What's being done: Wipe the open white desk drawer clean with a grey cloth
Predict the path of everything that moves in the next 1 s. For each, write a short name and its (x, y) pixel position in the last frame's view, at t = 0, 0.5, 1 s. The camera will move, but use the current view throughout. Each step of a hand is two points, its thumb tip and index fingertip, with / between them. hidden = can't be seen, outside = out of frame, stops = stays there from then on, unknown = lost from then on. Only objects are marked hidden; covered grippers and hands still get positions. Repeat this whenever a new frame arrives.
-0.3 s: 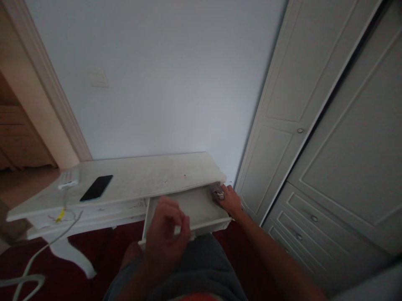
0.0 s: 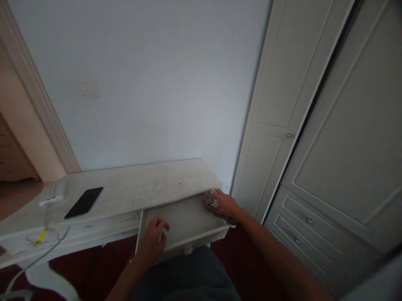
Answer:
grey cloth: (212, 201) (217, 215) (214, 202)
right hand: (216, 212)/(211, 197) (224, 227)/(216, 209) (212, 199)/(213, 194)

